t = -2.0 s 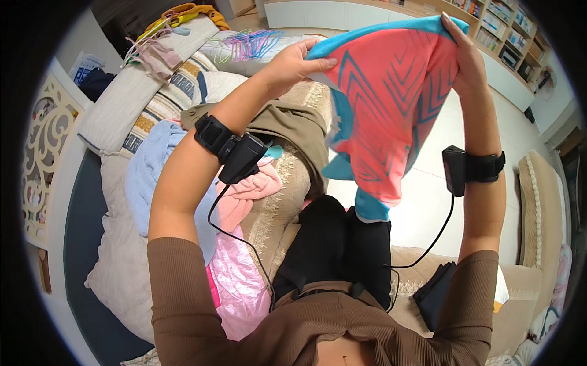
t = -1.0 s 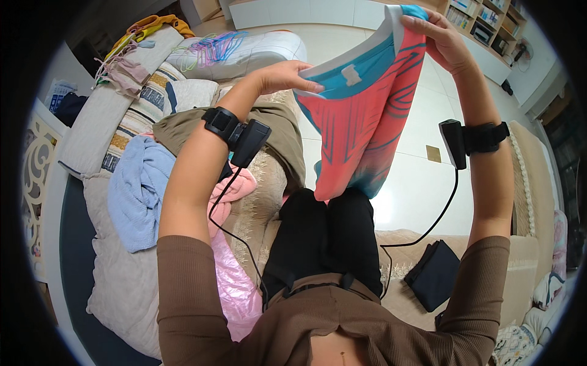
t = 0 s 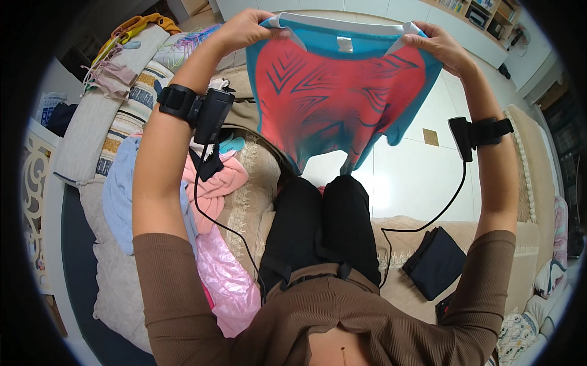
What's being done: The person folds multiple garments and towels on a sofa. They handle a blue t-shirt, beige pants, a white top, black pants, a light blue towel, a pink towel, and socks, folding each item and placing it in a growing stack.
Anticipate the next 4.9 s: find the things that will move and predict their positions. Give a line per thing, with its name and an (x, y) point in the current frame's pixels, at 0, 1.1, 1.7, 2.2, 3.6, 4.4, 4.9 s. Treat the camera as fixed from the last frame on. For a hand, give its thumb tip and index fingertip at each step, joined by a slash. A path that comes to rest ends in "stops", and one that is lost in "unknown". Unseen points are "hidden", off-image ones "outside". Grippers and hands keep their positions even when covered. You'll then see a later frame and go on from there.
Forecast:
blue and coral t-shirt: (339, 90) (348, 104) (364, 87) (354, 88) (325, 74) (342, 214) (328, 257)
left hand: (288, 37)/(284, 35) (313, 31)/(300, 41) (380, 47)/(371, 31) (371, 36)/(365, 22) (295, 10)/(291, 11) (280, 262)/(310, 263) (317, 326)/(335, 324)
right hand: (405, 35)/(399, 35) (393, 43)/(403, 49) (380, 10)/(370, 21) (396, 55)/(380, 46) (407, 79)/(408, 75) (441, 223)/(435, 211) (358, 282)/(345, 275)

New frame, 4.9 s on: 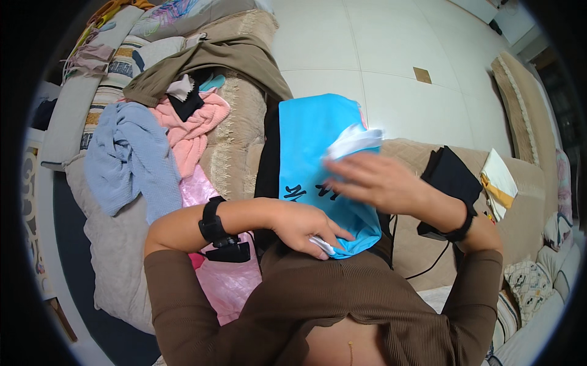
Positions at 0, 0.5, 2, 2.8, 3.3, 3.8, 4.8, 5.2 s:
blue and coral t-shirt: (321, 160) (304, 102) (312, 83) (329, 107) (381, 107) (520, 240) (499, 215) (499, 215)
left hand: (318, 258)/(341, 253) (278, 88)/(304, 101) (287, 104)/(295, 107) (277, 139)/(281, 140) (309, 107)/(313, 102) (501, 233)/(509, 223) (350, 97)/(354, 93) (193, 108)/(184, 107)
right hand: (363, 192)/(345, 182) (358, 164)/(354, 153) (358, 91)/(365, 81) (352, 112)/(349, 127) (382, 110)/(376, 111) (518, 267)/(515, 263) (467, 157)/(478, 148) (282, 85)/(281, 81)

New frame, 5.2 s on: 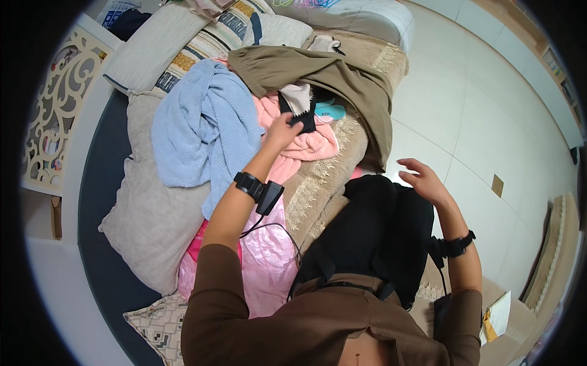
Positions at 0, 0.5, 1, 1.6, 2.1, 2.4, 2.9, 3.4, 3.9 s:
khaki drawstring pants: (326, 75) (319, 82) (329, 82) (439, 110) (463, 90) (465, 88) (466, 76) (474, 83) (492, 106)
left hand: (301, 125)/(290, 115) (277, 75)/(272, 83) (301, 48)/(288, 35) (467, 91)/(467, 71) outside unknown
right hand: (402, 174)/(400, 163) (393, 156)/(389, 153) (412, 147)/(410, 141) (520, 81)/(500, 57) unknown

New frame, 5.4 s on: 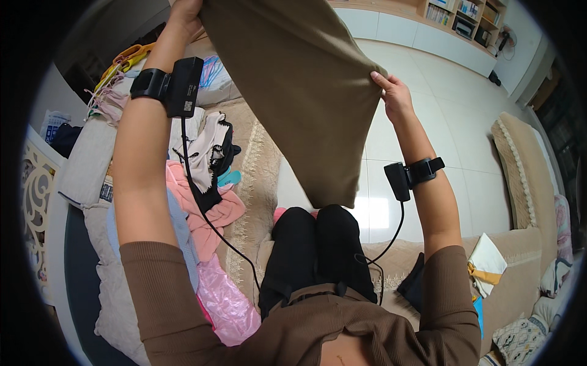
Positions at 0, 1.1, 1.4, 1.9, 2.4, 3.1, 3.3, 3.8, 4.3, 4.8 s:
khaki drawstring pants: (303, 87) (310, 134) (303, 127) (305, 321) (317, 340) (328, 239) (329, 233) (324, 178) (317, 263) (322, 234)
left hand: outside (262, 80)/(270, 89) (250, 66)/(251, 76) (209, 345)/(215, 322) outside (303, 218)/(300, 215) (295, 209)/(297, 219) (286, 181)/(293, 171) (280, 268)/(293, 267) (287, 221)/(291, 225)
right hand: (372, 74)/(374, 75) (378, 79)/(377, 83) (380, 67)/(385, 71) (431, 346)/(438, 340) outside (361, 216)/(363, 219) (358, 213)/(351, 220) (375, 187)/(374, 170) (364, 269)/(354, 265) (346, 228)/(355, 204)

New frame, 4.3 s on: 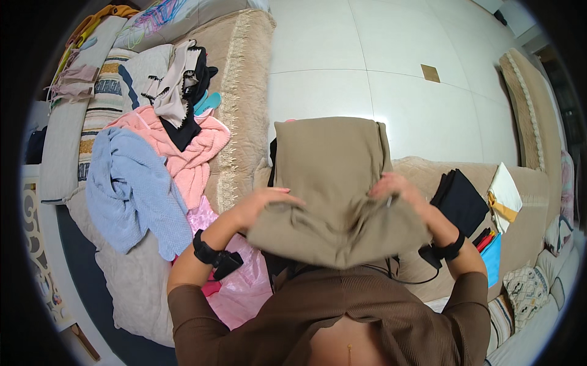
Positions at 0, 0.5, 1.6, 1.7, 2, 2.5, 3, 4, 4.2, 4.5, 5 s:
khaki drawstring pants: (334, 190) (348, 149) (492, 217) (486, 221) (475, 217) (462, 206) (456, 234) stops
white top with black trim: (172, 84) (172, 84) (172, 84) (172, 84) (172, 84) (172, 84) (172, 84) (159, 65) (219, 61) (302, 31) (314, 55)
left hand: (281, 202)/(297, 197) (284, 139)/(289, 145) (473, 171)/(459, 168) (460, 180)/(449, 166) (454, 214)/(473, 202) (446, 195)/(449, 173) (205, 99)/(190, 99) (129, 32)/(141, 26) outside (251, 16)/(236, 3) (220, 6)/(239, 6)
right hand: (386, 193)/(374, 188) (361, 140)/(370, 109) (508, 225)/(507, 220) (494, 222)/(495, 222) (474, 222)/(492, 226) (474, 213)/(483, 208) (370, 133)/(372, 107) (280, 57)/(277, 38) (214, 43)/(223, 6) outside outside

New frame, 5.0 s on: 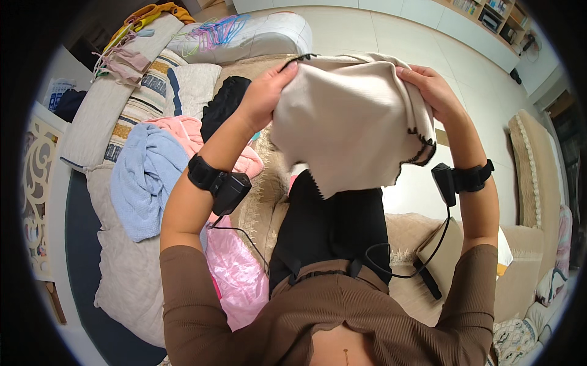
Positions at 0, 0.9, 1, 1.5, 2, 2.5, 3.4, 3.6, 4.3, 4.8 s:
white top with black trim: (353, 124) (346, 163) (348, 156) (342, 144) (355, 168) (357, 184) (329, 166) (326, 163) (361, 101) (391, 109)
left hand: (295, 66)/(306, 68) (344, 108)/(352, 107) (331, 96)/(343, 96) (317, 85)/(329, 93) (307, 120)/(322, 122) (359, 146)/(381, 162) (291, 115)/(319, 121) (291, 125)/(310, 125) (290, 87)/(276, 71) (306, 118)/(307, 108)
right hand: (398, 66)/(390, 74) (353, 144)/(377, 95) (374, 127)/(381, 105) (383, 114)/(373, 115) (414, 120)/(414, 116) (342, 178)/(338, 171) (358, 205)/(343, 189) (362, 199)/(351, 187) (406, 27)/(378, 28) outside

